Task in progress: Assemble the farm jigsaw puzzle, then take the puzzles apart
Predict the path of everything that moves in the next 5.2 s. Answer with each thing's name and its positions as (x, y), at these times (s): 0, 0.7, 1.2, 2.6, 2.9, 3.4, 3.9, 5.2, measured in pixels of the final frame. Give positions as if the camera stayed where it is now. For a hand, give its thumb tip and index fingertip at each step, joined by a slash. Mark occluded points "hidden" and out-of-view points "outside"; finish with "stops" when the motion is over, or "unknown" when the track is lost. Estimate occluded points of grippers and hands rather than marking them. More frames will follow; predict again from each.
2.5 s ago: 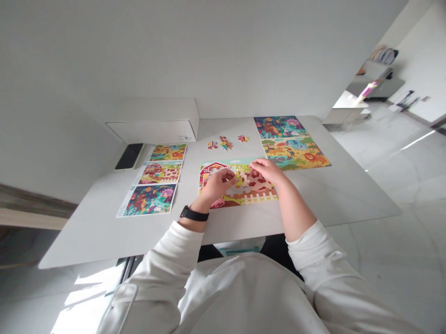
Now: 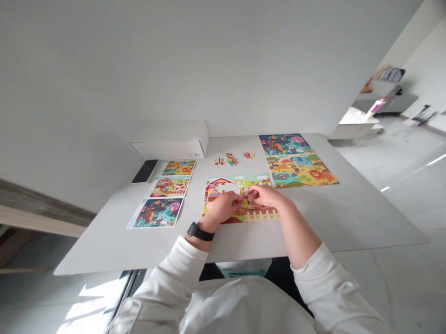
red barn window puzzle piece: (219, 161) (219, 161) (219, 162) (230, 179) (232, 179) (232, 183) stops
left hand: (240, 206)/(243, 203) (223, 178)/(225, 173) (216, 164)/(215, 159) (227, 179)/(225, 182) (221, 176)/(221, 182) (228, 182)/(226, 187) (229, 183)/(227, 187) (221, 179)/(221, 181)
right hand: (254, 202)/(248, 196) (252, 185)/(251, 186) (253, 182)/(252, 185) (237, 179)/(240, 179) (240, 179)/(242, 179) (238, 181)/(238, 182) stops

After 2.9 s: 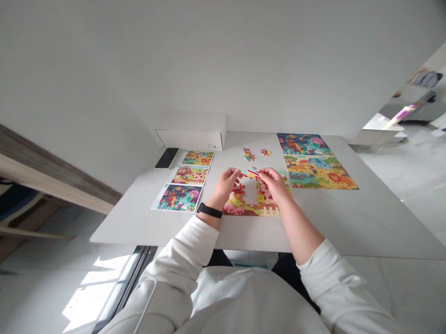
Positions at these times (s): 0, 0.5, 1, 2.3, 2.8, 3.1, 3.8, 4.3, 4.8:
red barn window puzzle piece: (252, 173) (252, 177) (253, 177) (250, 177) (250, 187) (251, 188) (251, 179) (242, 175) (233, 183)
left hand: (241, 169)/(239, 175) (248, 175)/(244, 181) (249, 176)/(245, 180) (242, 172)/(240, 174) (249, 184)/(245, 186) (248, 185)/(245, 187) (249, 180)/(245, 183) (240, 174)/(236, 175) (223, 173)/(223, 172)
right hand: (260, 174)/(261, 175) (257, 176)/(256, 177) (258, 174)/(256, 175) (259, 176)/(258, 178) (254, 185)/(254, 185) (253, 187)/(255, 187) (256, 179)/(256, 181) (251, 181)/(245, 172) (245, 181)/(239, 179)

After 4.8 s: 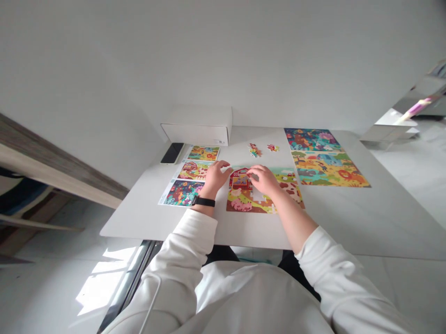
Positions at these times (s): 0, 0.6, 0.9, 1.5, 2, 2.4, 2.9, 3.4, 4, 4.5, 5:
teal and orange puzzle piece: (256, 152) (256, 152) (256, 152) (256, 152) (256, 152) (256, 152) (256, 152) (254, 151) (257, 163) (259, 177) (259, 180)
left hand: (230, 168)/(229, 167) (237, 176)/(239, 172) (238, 176)/(239, 171) (243, 180)/(244, 172) (250, 192)/(250, 173) (248, 187)/(250, 170) (245, 159)/(245, 154) (254, 156)/(249, 152) (256, 158)/(253, 156) (255, 172)/(253, 172) (258, 179)/(251, 179)
right hand: (252, 176)/(245, 174) (252, 180)/(245, 177) (250, 181)/(246, 179) (252, 180)/(249, 178) (277, 197)/(274, 178) (273, 190)/(272, 174) (284, 166)/(285, 156) (288, 164)/(289, 155) (283, 166)/(280, 163) (262, 179)/(261, 174) (263, 181)/(265, 179)

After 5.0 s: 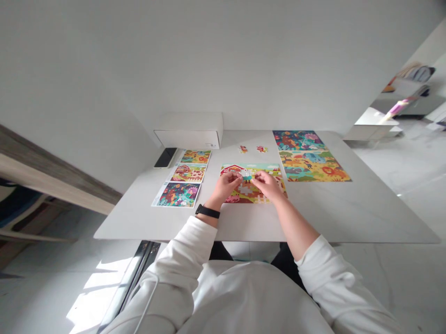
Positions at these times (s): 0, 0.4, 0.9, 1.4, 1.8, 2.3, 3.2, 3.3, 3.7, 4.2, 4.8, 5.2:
farmer figure puzzle piece: (243, 148) (243, 148) (243, 148) (243, 148) (243, 148) (243, 148) (243, 148) (243, 148) (243, 148) (241, 149) (247, 158) (246, 174)
left hand: (245, 177)/(240, 179) (242, 181)/(241, 179) (239, 186)/(240, 184) (239, 186)/(240, 184) (240, 187)/(241, 185) (241, 188)/(241, 184) (238, 183)/(240, 181) (235, 174)/(237, 174) (235, 154)/(233, 149) (241, 153)/(237, 149) (244, 157)/(239, 158) (244, 172)/(239, 174)
right hand: (251, 180)/(253, 178) (251, 184)/(250, 181) (250, 188)/(249, 184) (250, 188)/(249, 185) (251, 189)/(249, 185) (252, 190)/(250, 188) (252, 186)/(250, 184) (255, 179)/(254, 181) (265, 167)/(264, 171) (264, 165)/(262, 170) (262, 167)/(260, 170) (252, 175)/(252, 175)

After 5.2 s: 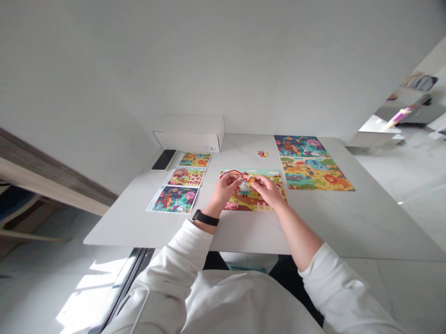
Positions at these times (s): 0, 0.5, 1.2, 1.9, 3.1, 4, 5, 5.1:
left hand: (244, 178)/(238, 180) (242, 177)/(241, 179) (243, 179)/(239, 183) (233, 187)/(239, 184) (238, 190)/(245, 186) (235, 172)/(236, 166) (259, 156)/(257, 152) (259, 157)/(258, 152)
right hand: (252, 182)/(252, 181) (254, 182)/(254, 182) (252, 188)/(247, 182) (252, 189)/(247, 188) (252, 189)/(247, 190) (257, 179)/(254, 179) (269, 170)/(263, 172) (268, 170)/(263, 172)

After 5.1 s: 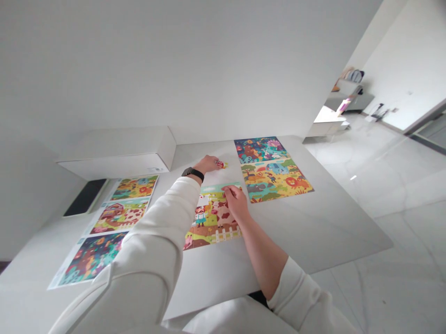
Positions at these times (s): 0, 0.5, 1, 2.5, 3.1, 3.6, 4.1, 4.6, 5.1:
red barn roof puzzle piece: (222, 165) (220, 168) (218, 167) (195, 203) (189, 201) (195, 200) (200, 204) stops
left hand: (221, 169)/(219, 163) (218, 172)/(219, 165) (217, 171)/(215, 165) (192, 205)/(188, 199) (184, 201)/(180, 197) (185, 201)/(182, 194) (191, 211)/(196, 201) (193, 213)/(200, 202) (197, 214)/(202, 203)
right hand: (227, 188)/(222, 191) (226, 189)/(222, 191) (227, 188)/(222, 191) (208, 205)/(212, 200) (200, 206)/(195, 198) (209, 204)/(203, 200) (213, 204)/(206, 201) (211, 204)/(205, 201) (209, 207)/(203, 204)

